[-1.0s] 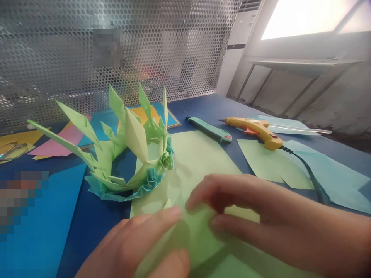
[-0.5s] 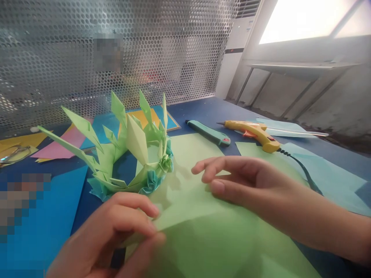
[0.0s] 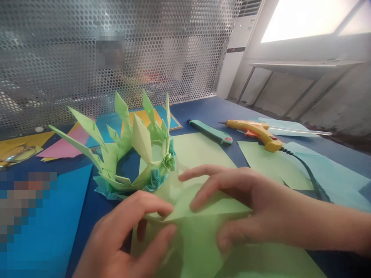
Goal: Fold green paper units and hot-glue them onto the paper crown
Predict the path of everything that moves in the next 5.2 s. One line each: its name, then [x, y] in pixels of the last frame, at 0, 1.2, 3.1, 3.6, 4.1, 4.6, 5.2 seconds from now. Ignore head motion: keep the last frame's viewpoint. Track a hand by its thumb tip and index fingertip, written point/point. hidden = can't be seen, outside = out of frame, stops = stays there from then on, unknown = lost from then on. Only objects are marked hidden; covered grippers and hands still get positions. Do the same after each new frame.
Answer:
small folded green paper unit: [197, 215] [191, 227] [191, 241] [190, 236] [188, 241] [187, 242] [186, 246]
right hand: [214, 255]/[194, 215] [200, 245]/[199, 216] [202, 246]/[204, 267] [197, 234]/[199, 245] [192, 240]/[196, 252] [191, 237]/[196, 257] [189, 240]/[195, 256]

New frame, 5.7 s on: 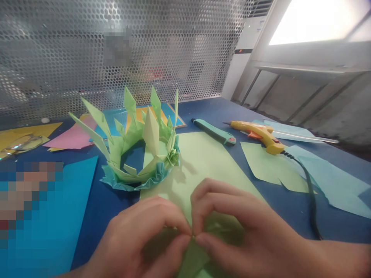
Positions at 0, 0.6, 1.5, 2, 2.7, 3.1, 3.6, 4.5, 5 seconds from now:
small folded green paper unit: [193, 237] [191, 222] [196, 248] [192, 238] [191, 230] [198, 248] [194, 221] [178, 203] [183, 204]
left hand: [184, 230]/[188, 241] [178, 223]/[191, 225] [184, 252]/[191, 250] [197, 250]/[187, 268] [198, 233]/[184, 259] [203, 255]/outside [194, 210]/[188, 248] [180, 192]/[178, 206] [183, 202]/[180, 218]
right hand: [196, 230]/[199, 244] [194, 219]/[202, 230] [189, 255]/[207, 253] [191, 227]/[211, 241] [187, 225]/[216, 249] [196, 230]/outside [192, 202]/[221, 222] [211, 208]/[181, 194] [199, 204]/[197, 214]

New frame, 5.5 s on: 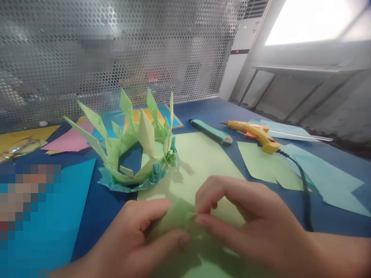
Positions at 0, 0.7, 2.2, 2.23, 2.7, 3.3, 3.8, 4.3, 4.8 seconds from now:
small folded green paper unit: [180, 217] [180, 221] [181, 205] [180, 205] [181, 201] [179, 206] [179, 222] [190, 230] [189, 231]
left hand: [194, 234]/[179, 246] [189, 234]/[178, 251] [183, 213]/[169, 231] [184, 213]/[169, 231] [181, 206]/[179, 224] [191, 228]/[184, 244] [185, 215]/[176, 240] [183, 226]/[175, 259] [191, 234]/[177, 256]
right hand: [188, 212]/[206, 224] [186, 209]/[198, 226] [192, 212]/[191, 199] [191, 213]/[190, 204] [198, 217]/[183, 218] [199, 215]/[170, 222] [191, 231]/[178, 249] [186, 240]/[179, 205] [186, 241]/[176, 211]

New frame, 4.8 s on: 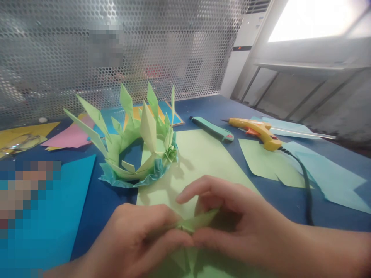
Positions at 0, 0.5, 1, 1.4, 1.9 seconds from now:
small folded green paper unit: [190, 226] [183, 209] [183, 194] [186, 198] [183, 192]
left hand: [192, 230]/[178, 251] [197, 229]/[189, 203] [188, 223]/[179, 224] [189, 221]/[186, 234] [191, 216]/[190, 225]
right hand: [187, 237]/[177, 207] [187, 212]/[190, 196] [180, 227]/[178, 183] [187, 217]/[183, 194] [180, 211]/[190, 220]

